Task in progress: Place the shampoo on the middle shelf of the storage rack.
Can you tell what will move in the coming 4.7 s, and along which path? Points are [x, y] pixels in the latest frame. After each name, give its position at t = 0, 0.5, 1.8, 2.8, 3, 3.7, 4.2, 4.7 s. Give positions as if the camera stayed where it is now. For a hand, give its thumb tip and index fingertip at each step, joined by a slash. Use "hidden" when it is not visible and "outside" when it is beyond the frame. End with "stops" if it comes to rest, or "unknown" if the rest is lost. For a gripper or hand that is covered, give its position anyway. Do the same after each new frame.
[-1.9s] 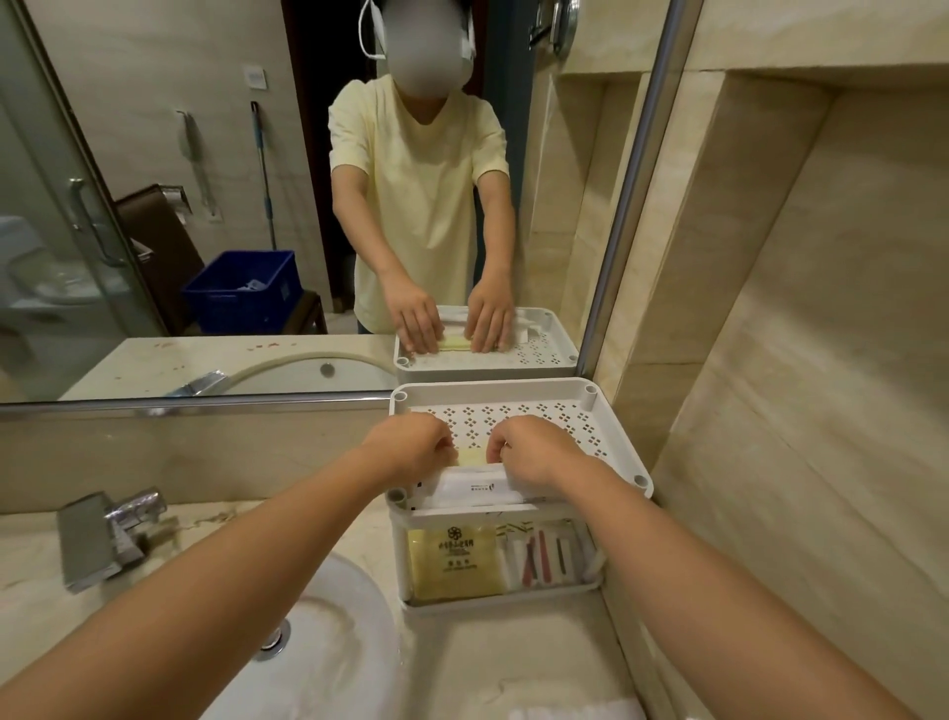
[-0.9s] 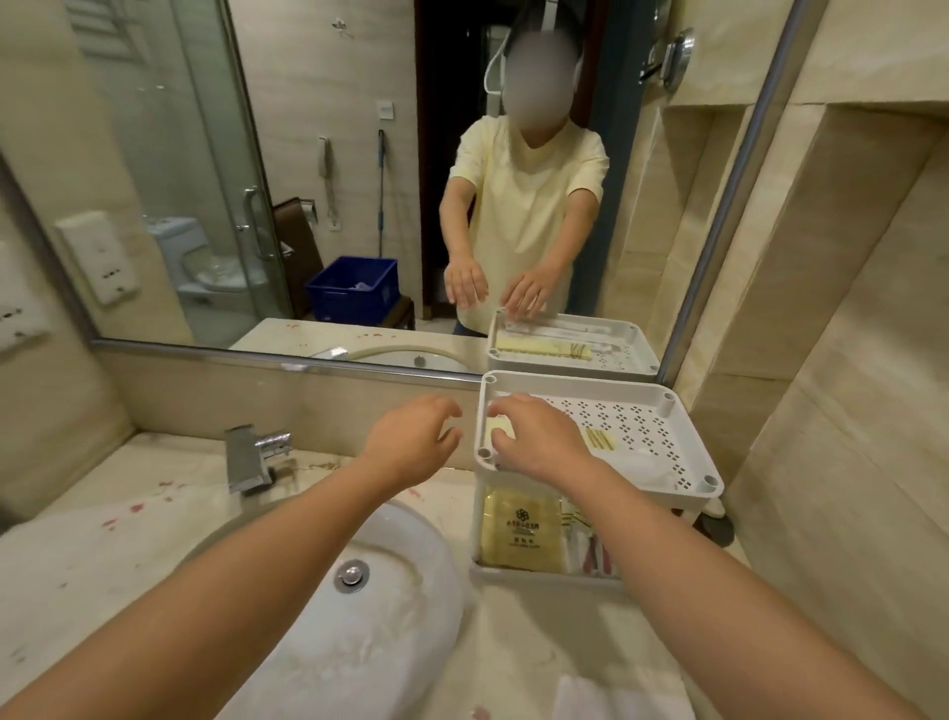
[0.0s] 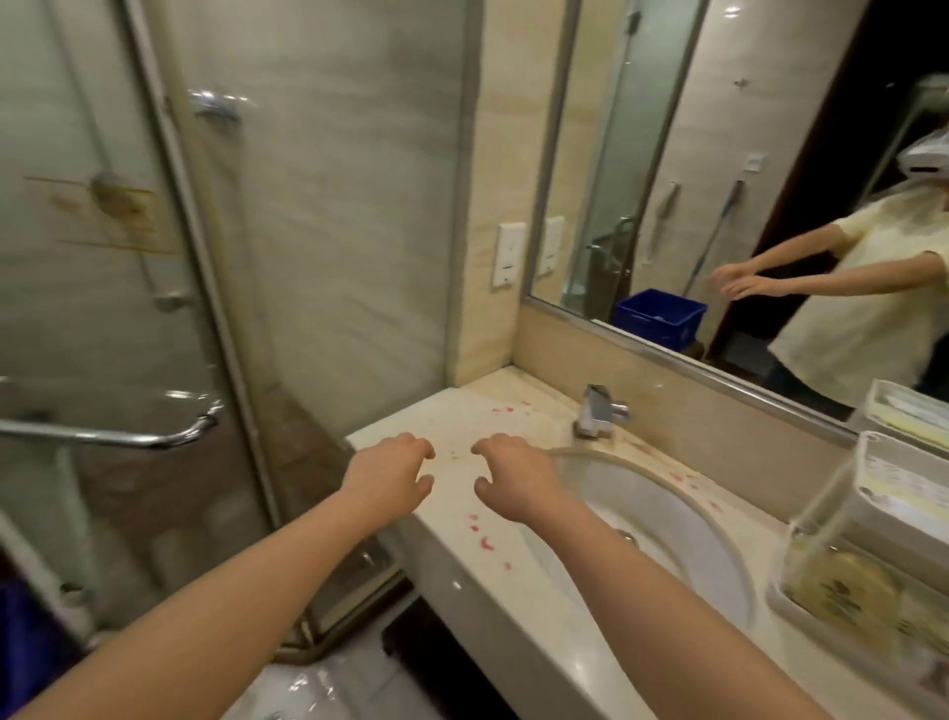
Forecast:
left hand: [435, 468]/[434, 445] [191, 543]/[190, 515] outside outside outside outside outside outside
right hand: [480, 473]/[474, 442] [252, 525]/[247, 496] outside outside outside outside outside outside

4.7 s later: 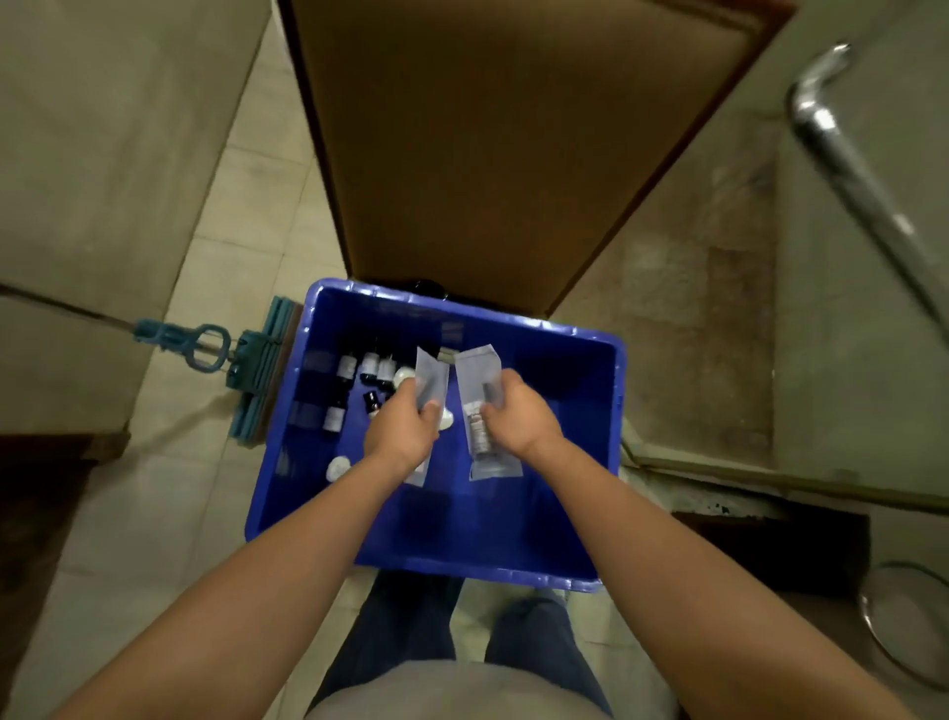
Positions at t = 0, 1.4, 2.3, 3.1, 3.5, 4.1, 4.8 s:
translucent white sachet: [429, 410] outside hidden hidden hidden hidden hidden
translucent white sachet with printed text: [482, 413] outside hidden hidden hidden outside outside
left hand: [433, 397]/[421, 390] outside unknown
right hand: [485, 403]/[491, 389] outside unknown

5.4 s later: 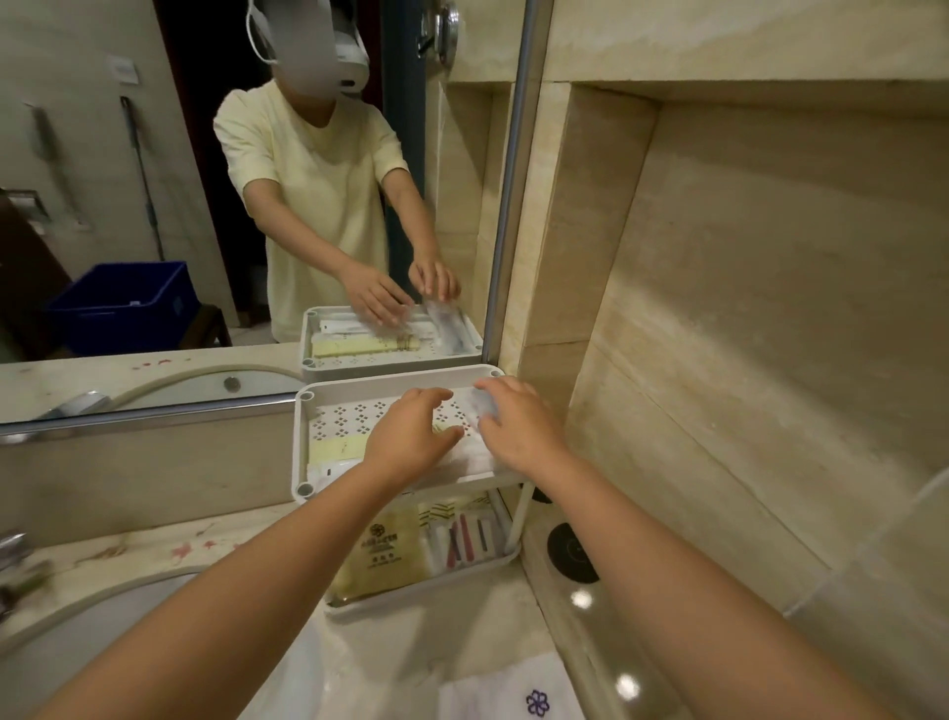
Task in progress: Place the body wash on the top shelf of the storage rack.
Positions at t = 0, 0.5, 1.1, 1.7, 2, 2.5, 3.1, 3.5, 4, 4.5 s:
translucent white sachet with printed text: [480, 407] [502, 429] [502, 429] hidden hidden hidden hidden hidden hidden hidden
left hand: [460, 425]/[447, 387] [282, 485]/[262, 425] outside unknown
right hand: [485, 412]/[476, 378] [319, 477]/[310, 420] outside unknown

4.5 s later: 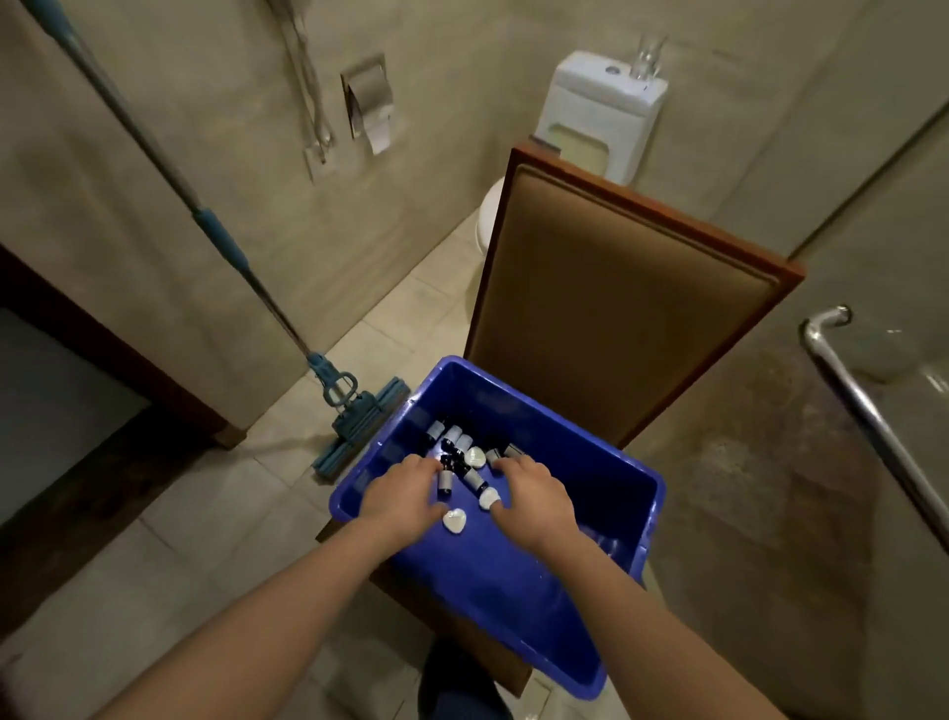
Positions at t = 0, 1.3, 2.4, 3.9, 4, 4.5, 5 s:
small dark bottle with pale label: [445, 481] [447, 474] [450, 477] outside outside hidden hidden
small dark bottle with pale label: [473, 480] [466, 471] [492, 483] outside outside hidden hidden
left hand: [450, 499]/[441, 458] [448, 484]/[447, 455] [458, 452]/[465, 458] outside outside unknown
right hand: [495, 495]/[495, 458] [476, 477]/[471, 462] [496, 476]/[475, 475] outside outside unknown

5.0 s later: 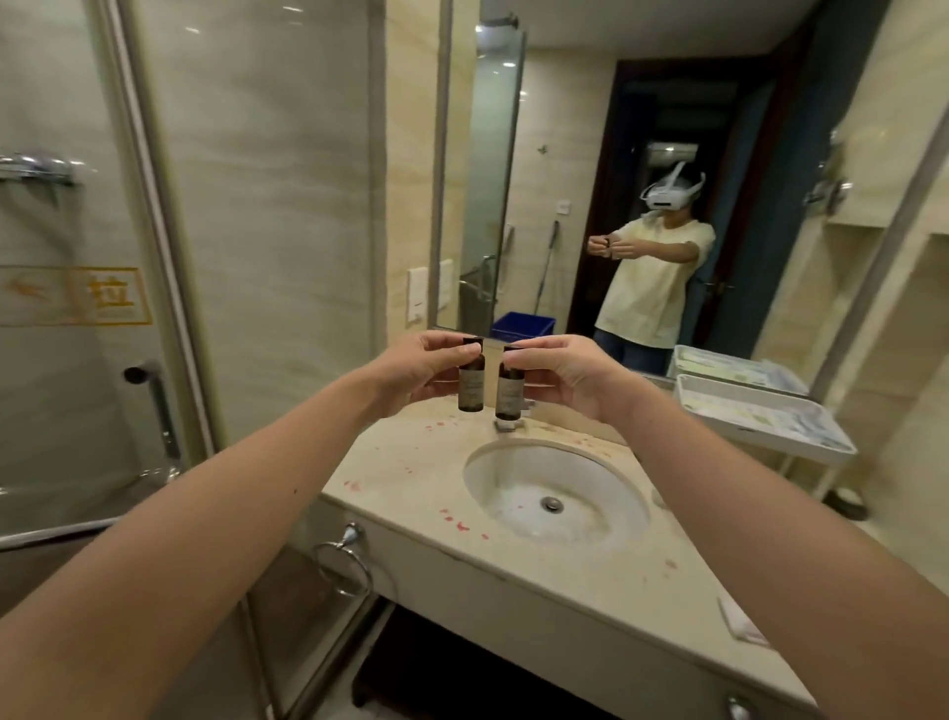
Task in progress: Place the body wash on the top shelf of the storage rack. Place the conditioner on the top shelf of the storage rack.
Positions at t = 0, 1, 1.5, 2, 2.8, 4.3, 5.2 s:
small dark bottle with pale label: [472, 379] [630, 352] [681, 347] [717, 342] [696, 372] stops
small dark bottle with pale label: [510, 386] [668, 365] [714, 360] [739, 351] [711, 376] stops
left hand: [477, 354]/[484, 351] [642, 332]/[651, 332] [692, 330]/[700, 330] [725, 327]/[730, 326] [700, 364]/[702, 359] [649, 372]/[645, 363] [464, 436]/[453, 419]
right hand: [501, 362]/[503, 352] [661, 344]/[671, 336] [712, 341]/[720, 337] [739, 338]/[741, 332] [710, 370]/[711, 360] [675, 370]/[673, 354] [489, 433]/[481, 413]

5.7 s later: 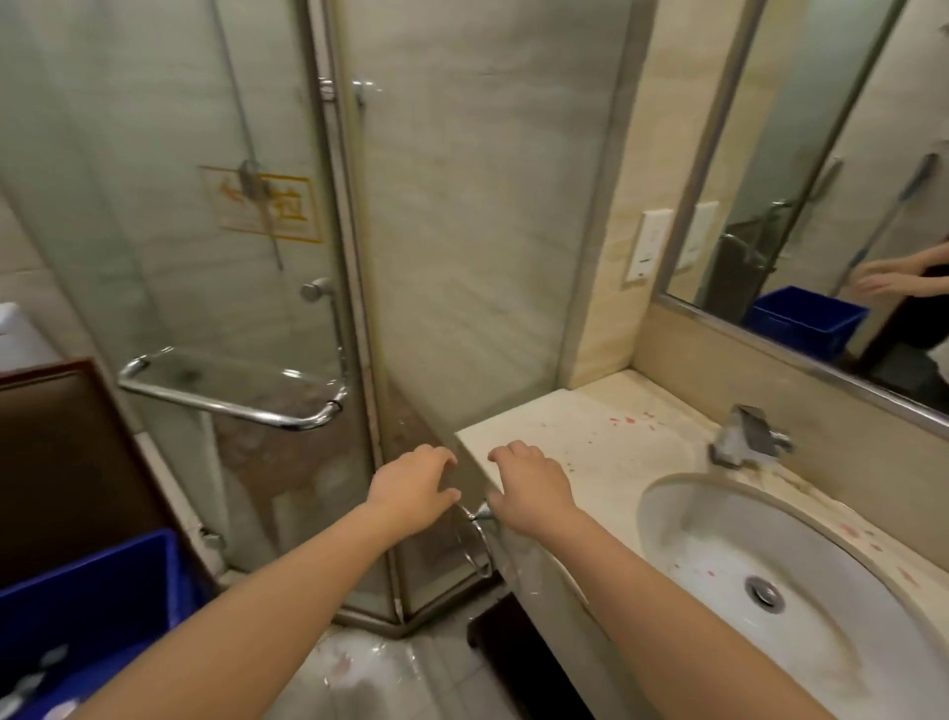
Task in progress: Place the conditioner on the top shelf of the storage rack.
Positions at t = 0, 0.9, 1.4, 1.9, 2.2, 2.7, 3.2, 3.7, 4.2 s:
left hand: [462, 486]/[456, 454] [230, 594]/[201, 568] outside outside outside outside outside outside [2, 689]/outside
right hand: [493, 486]/[492, 452] [267, 575]/[241, 552] [57, 697]/[18, 665] outside outside outside outside outside [42, 664]/[26, 655]

